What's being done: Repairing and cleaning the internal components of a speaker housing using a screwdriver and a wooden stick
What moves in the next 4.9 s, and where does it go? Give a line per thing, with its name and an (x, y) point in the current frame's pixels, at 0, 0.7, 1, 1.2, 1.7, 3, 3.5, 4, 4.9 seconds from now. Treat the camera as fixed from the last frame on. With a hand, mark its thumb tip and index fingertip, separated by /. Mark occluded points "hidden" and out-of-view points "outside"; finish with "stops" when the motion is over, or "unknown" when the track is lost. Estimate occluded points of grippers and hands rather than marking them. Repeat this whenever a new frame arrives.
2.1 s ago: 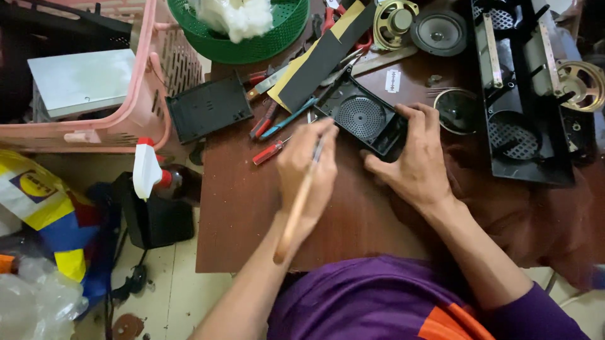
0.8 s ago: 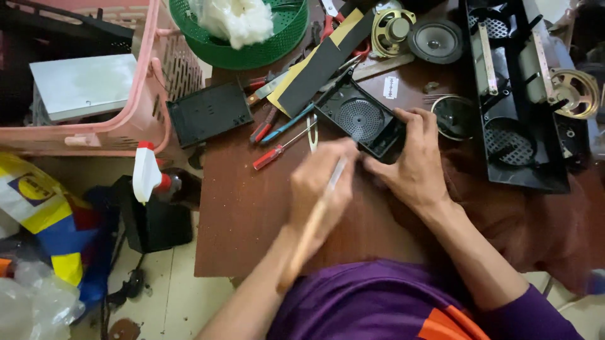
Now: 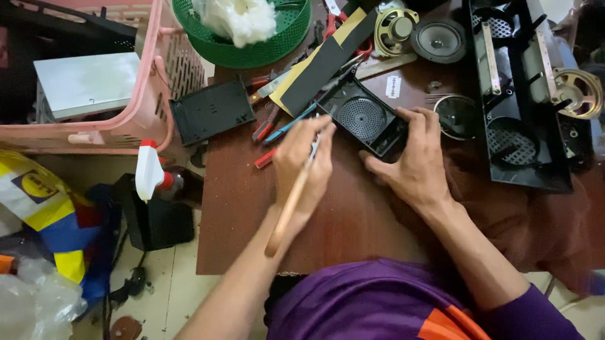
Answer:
wooden-handled scraping tool: (296, 191) (288, 182) (328, 228) (303, 209) (326, 224) (310, 173) (265, 183) (314, 216) (272, 191)
small black speaker housing: (363, 115) (363, 117) (365, 117) (363, 116) (367, 116) (360, 116) (357, 124) (350, 126) (349, 124)
left hand: (329, 125)/(334, 124) (315, 117)/(319, 114) (366, 167)/(373, 172) (335, 142)/(339, 142) (353, 165)/(358, 163) (330, 138)/(331, 134) (317, 135)/(320, 130) (338, 152)/(343, 149) (300, 129)/(302, 126)
right hand: (364, 159)/(399, 111) (364, 160)/(397, 113) (365, 164)/(400, 110) (366, 160)/(399, 108) (375, 165)/(400, 107) (370, 166)/(373, 121) (363, 163)/(382, 107) (361, 165)/(375, 119) (356, 164)/(376, 118)

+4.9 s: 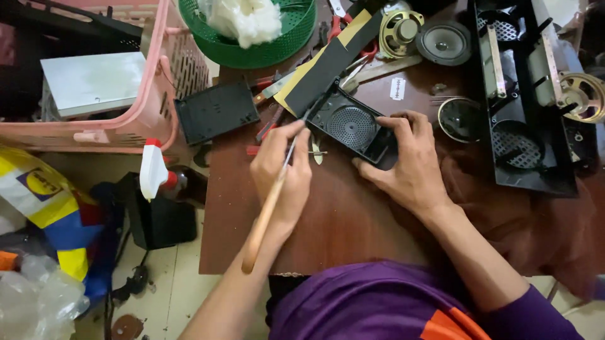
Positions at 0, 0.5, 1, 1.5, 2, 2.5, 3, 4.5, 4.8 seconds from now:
wooden-handled scraping tool: (275, 191) (274, 188) (275, 188) (281, 195) (293, 199) (326, 210) (307, 193) (305, 189) (332, 227)
small black speaker housing: (353, 125) (353, 125) (353, 125) (359, 117) (381, 112) stops
white plastic loop strip: (316, 148) (316, 148) (316, 148) (316, 148) (317, 124) stops
blue utility knife: (294, 124) (294, 124) (294, 124) (294, 124) (343, 91) stops
left hand: (304, 130)/(306, 127) (307, 131)/(308, 129) (303, 136)/(306, 133) (312, 137)/(312, 133) (329, 144)/(327, 140) (352, 151)/(357, 152) (334, 136)/(338, 134) (335, 133)/(338, 131) (374, 172)/(379, 173)
right hand: (359, 165)/(380, 119) (361, 165)/(379, 119) (360, 164)/(380, 119) (366, 168)/(392, 117) (361, 157)/(373, 134) stops

